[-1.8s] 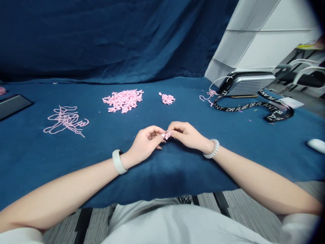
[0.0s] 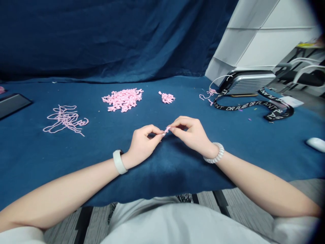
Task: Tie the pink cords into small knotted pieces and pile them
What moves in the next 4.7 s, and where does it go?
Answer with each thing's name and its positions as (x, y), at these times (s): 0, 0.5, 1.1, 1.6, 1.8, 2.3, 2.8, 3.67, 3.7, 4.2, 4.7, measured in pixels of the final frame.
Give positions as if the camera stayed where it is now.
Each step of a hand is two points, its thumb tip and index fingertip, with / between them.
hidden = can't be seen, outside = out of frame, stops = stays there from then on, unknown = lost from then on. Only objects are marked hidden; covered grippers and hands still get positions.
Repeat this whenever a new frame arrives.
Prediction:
left hand: (164, 134)/(163, 136) (167, 134)/(165, 133) (166, 129)/(164, 130) (163, 125)/(162, 127) (163, 127)/(163, 130) (165, 129)/(165, 132) (163, 124)/(165, 133) (165, 129)/(162, 132) (165, 129)/(162, 132) (160, 125)/(160, 130) (159, 128)/(161, 132)
right hand: (172, 128)/(169, 131) (167, 129)/(167, 132) (166, 130)/(166, 132) (167, 128)/(168, 130) (167, 127)/(168, 129) (169, 125)/(170, 126) (170, 124)/(170, 125) (168, 124)/(170, 126) (168, 123)/(170, 126) (165, 129)/(167, 133) (173, 127)/(170, 122)

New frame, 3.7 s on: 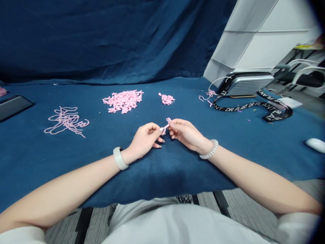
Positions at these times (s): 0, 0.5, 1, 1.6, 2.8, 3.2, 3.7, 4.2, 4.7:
pink cord: (167, 126) (162, 132) (166, 130) (162, 132) (164, 134) stops
left hand: (165, 130)/(162, 133) (160, 126)/(160, 131) (159, 129)/(161, 133) (159, 128)/(160, 133) (163, 131)/(165, 136) (163, 133)/(164, 138) (163, 134)/(162, 141) (161, 130)/(164, 137) (170, 138)/(165, 138)
right hand: (168, 124)/(170, 127) (165, 130)/(167, 134) (173, 128)/(170, 123) (163, 132)/(166, 137) (165, 131)/(168, 137) stops

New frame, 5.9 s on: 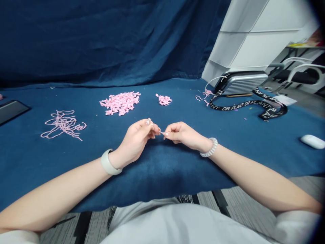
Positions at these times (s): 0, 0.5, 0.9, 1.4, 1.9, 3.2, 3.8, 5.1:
pink cord: (161, 133) (161, 124) (155, 124) (159, 139) (161, 141) (162, 139) (162, 139) (165, 134)
left hand: (154, 122)/(155, 131) (163, 131)/(163, 128) (160, 128)/(161, 122) (153, 118)/(153, 121) (161, 131)/(161, 134) (167, 142)/(165, 147) (167, 144)/(164, 146) (168, 139)/(167, 141)
right hand: (162, 134)/(167, 140) (160, 139)/(168, 142) (161, 139)/(169, 143) (163, 138)/(167, 143) (166, 135)/(170, 139) (161, 137)/(163, 139) (161, 141)/(155, 142) (166, 127)/(168, 134)

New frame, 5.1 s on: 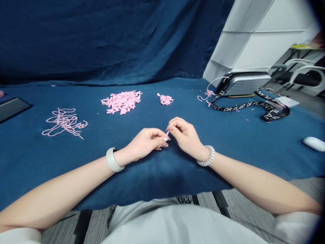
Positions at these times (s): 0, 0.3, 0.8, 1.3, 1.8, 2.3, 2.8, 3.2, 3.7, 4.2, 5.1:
pink cord: (167, 134) (167, 132) (168, 132) (165, 129) (164, 130) (164, 135) (166, 139) (167, 139) (168, 142) stops
left hand: (170, 139)/(168, 141) (168, 139)/(165, 139) (164, 140)/(166, 143) (167, 142)/(170, 142) (165, 132)/(164, 134) (169, 140)/(166, 142) (168, 141)/(163, 142) (168, 140)/(163, 141) (169, 145)/(166, 148) (170, 150)/(169, 152) (169, 148)/(169, 150)
right hand: (168, 126)/(170, 133) (170, 121)/(171, 128) (168, 122)/(170, 128) (162, 129)/(167, 135) (166, 125)/(167, 132) (164, 132)/(165, 138) (163, 128)/(169, 144) (162, 135)/(169, 142) (162, 133)/(170, 146) (172, 141)/(170, 144) (172, 141)/(172, 144)

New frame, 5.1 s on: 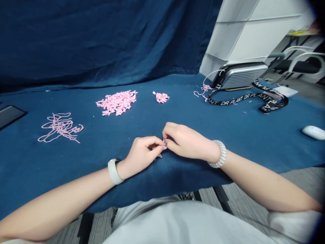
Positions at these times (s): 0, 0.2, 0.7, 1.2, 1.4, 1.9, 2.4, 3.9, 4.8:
pink cord: (165, 143) (165, 142) (165, 141) (164, 143) (163, 141) (160, 138) (158, 135) (163, 142) (163, 140)
left hand: (165, 147)/(165, 149) (164, 146)/(165, 147) (164, 147)/(165, 149) (165, 147)/(165, 149) (165, 142)/(162, 145) (162, 136)/(158, 137) (159, 135)/(157, 136) (165, 140)/(159, 144) (160, 137)/(160, 139)
right hand: (168, 140)/(168, 142) (168, 139)/(168, 141) (168, 134)/(167, 138) (160, 140)/(169, 148) (162, 138)/(167, 145) (162, 131)/(165, 137) (162, 135)/(162, 140) (166, 142)/(164, 145) (167, 140)/(165, 142)

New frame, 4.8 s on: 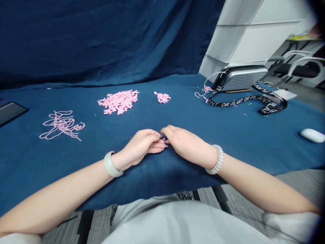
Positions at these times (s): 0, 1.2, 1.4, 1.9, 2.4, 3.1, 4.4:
pink cord: (164, 139) (162, 130) (161, 127) (162, 129) (162, 129) (160, 128) (159, 131)
left hand: (161, 137)/(162, 138) (154, 129)/(156, 129) (158, 128)/(159, 127) (164, 130)/(164, 130) (163, 129)/(162, 132) (160, 129)/(159, 127) (161, 128)/(157, 134)
right hand: (168, 140)/(166, 142) (165, 132)/(165, 134) (165, 126)/(164, 131) (163, 129)/(162, 131) (163, 129)/(161, 131) (162, 129)/(162, 131) (160, 132)/(160, 136)

